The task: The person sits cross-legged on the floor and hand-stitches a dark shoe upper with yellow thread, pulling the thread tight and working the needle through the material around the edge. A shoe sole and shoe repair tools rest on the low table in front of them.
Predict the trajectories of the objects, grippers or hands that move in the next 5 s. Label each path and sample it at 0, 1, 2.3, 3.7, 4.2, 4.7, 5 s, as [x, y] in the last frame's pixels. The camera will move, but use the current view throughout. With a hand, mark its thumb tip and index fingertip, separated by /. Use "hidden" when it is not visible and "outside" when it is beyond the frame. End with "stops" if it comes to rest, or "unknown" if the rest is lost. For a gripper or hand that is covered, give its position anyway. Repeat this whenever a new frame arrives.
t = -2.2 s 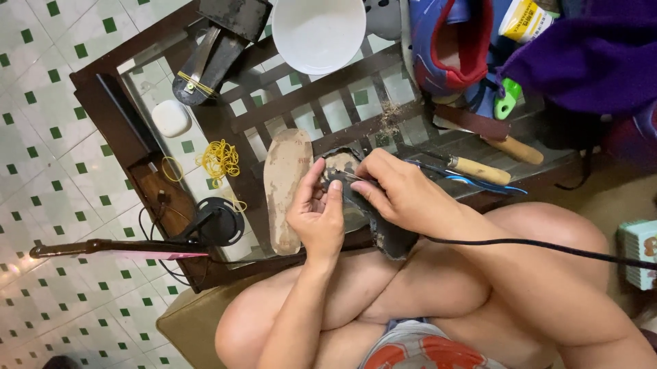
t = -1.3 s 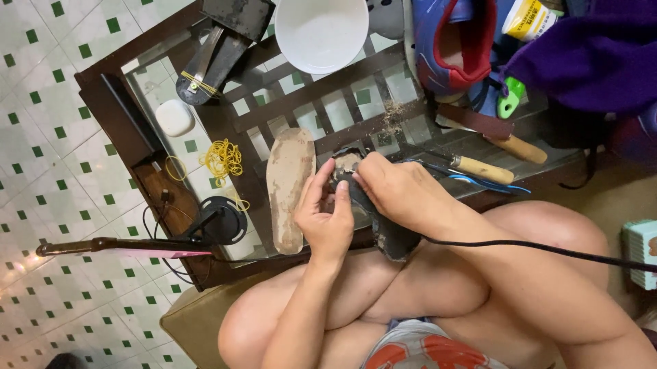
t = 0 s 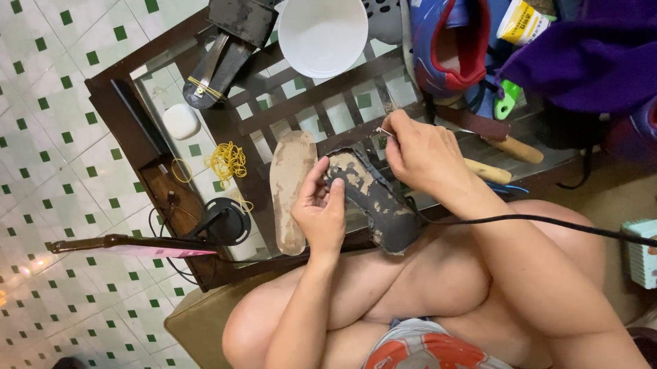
small metal scraping tool: [386, 132] hidden hidden [349, 177] [360, 172] stops
right hand: [390, 138]/[391, 131] [395, 127]/[400, 129] [384, 169]/[380, 158] [372, 177]/[359, 178] [365, 180]/[369, 171] [363, 184]/[368, 177] [363, 181]/[369, 178]

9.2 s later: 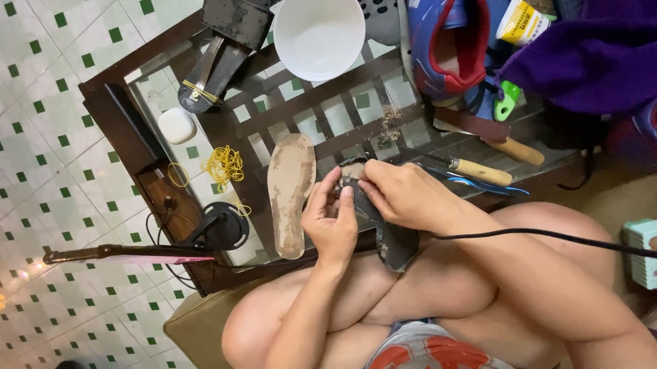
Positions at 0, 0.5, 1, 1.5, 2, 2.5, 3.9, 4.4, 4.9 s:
right hand: [368, 186]/[371, 185] [368, 178]/[373, 180] [367, 184]/[372, 188] [369, 172]/[374, 171] [367, 184]/[372, 185] [366, 183]/[373, 183] [365, 184]/[360, 176] stops

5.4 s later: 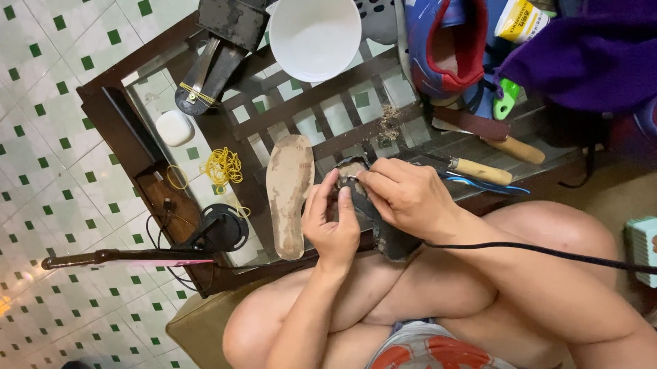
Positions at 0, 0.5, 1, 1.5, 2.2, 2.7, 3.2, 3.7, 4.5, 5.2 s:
small metal scraping tool: [353, 179] [362, 162] [352, 178] [355, 179] [375, 142] [389, 131] [395, 125] hidden hidden hidden
right hand: [361, 181]/[363, 182] [374, 168]/[365, 166] [364, 181]/[362, 180] [364, 180]/[363, 183] [383, 150]/[379, 145] [392, 140]/[391, 132] [396, 131]/[384, 119] [394, 129]/[399, 125] [396, 123]/[398, 118] [378, 171]/[376, 165]

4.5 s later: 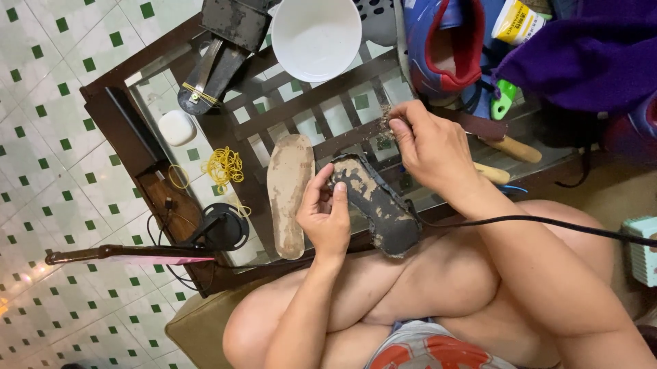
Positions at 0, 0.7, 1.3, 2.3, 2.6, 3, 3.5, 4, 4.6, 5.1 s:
right hand: [395, 122]/[396, 118] [377, 170]/[375, 163] [366, 177]/[365, 181] [361, 184]/[359, 183] [362, 180]/[360, 181] [361, 183]/[357, 183] [363, 173]/[363, 174] stops

